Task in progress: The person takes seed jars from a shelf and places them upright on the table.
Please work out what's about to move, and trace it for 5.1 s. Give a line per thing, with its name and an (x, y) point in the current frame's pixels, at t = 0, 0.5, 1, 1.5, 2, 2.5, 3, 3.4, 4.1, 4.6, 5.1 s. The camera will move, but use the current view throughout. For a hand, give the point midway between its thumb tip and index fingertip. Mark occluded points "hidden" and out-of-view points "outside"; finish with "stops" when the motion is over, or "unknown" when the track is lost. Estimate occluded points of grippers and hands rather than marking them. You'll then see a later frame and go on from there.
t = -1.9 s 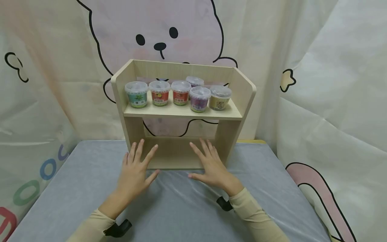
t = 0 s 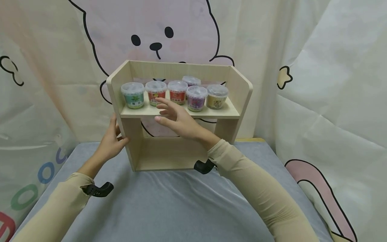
seed jar with green label: (133, 95) (133, 95) (133, 95) (133, 95) (133, 96) (132, 97) (131, 98) (132, 99) (139, 116) (143, 140) (149, 162)
right hand: (157, 108) (149, 98) (143, 93) (140, 93) (140, 92) (137, 91) (135, 91) (136, 92) (145, 110) (148, 140) (152, 160)

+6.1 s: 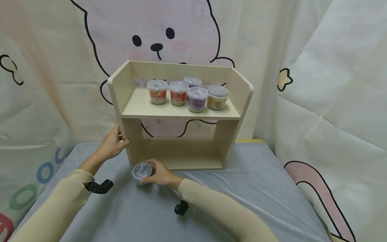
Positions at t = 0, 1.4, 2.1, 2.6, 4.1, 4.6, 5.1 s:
seed jar with red label: (158, 91) (158, 91) (158, 91) (158, 91) (147, 93) (146, 95) (146, 96)
right hand: (145, 174) (148, 153) (156, 109) (163, 90) (149, 86) (151, 87) (151, 90)

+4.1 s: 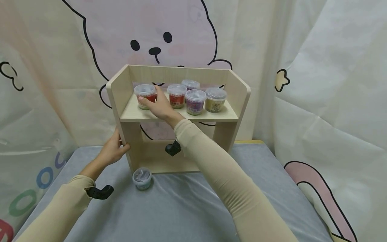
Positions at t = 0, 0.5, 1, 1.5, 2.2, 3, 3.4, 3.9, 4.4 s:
seed jar with red label: (146, 96) (144, 98) (145, 99) (148, 100) (158, 126) (162, 167) (162, 176) stops
right hand: (148, 90) (149, 91) (150, 93) (153, 95) (165, 121) (166, 168) (166, 175) (165, 175) (167, 170)

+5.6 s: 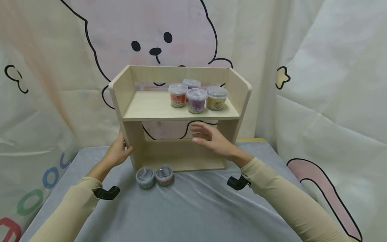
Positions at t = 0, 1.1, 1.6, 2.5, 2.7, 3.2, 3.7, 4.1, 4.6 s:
seed jar with purple label: (197, 101) (196, 100) (194, 102) (198, 106) (199, 109) (192, 132) (188, 147) (186, 152) (184, 157)
right hand: (195, 132) (204, 95) (199, 94) (202, 100) (204, 103) (196, 127) (190, 144) (190, 149) (188, 155)

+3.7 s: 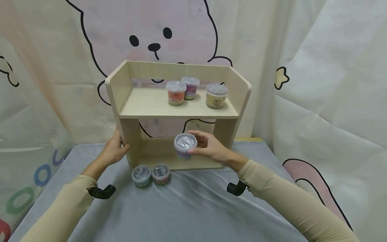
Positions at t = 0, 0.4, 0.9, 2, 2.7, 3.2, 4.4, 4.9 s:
seed jar with purple label: (186, 146) (184, 151) (182, 156) (179, 168) (181, 173) stops
right hand: (188, 143) (188, 148) (186, 154) (182, 165) (185, 171) (183, 171) (189, 156) (187, 148)

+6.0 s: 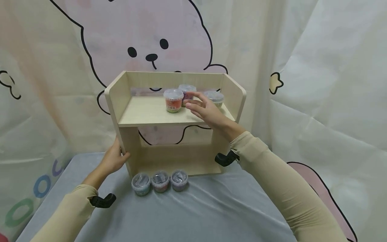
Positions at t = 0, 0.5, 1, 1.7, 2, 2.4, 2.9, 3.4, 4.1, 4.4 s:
seed jar with red label: (174, 100) (173, 101) (169, 100) (168, 100) (170, 102) (174, 102) (178, 104) (184, 108) (194, 130) (197, 137)
right hand: (190, 99) (181, 95) (176, 94) (172, 94) (173, 95) (178, 95) (182, 96) (189, 101) (199, 123) (202, 133)

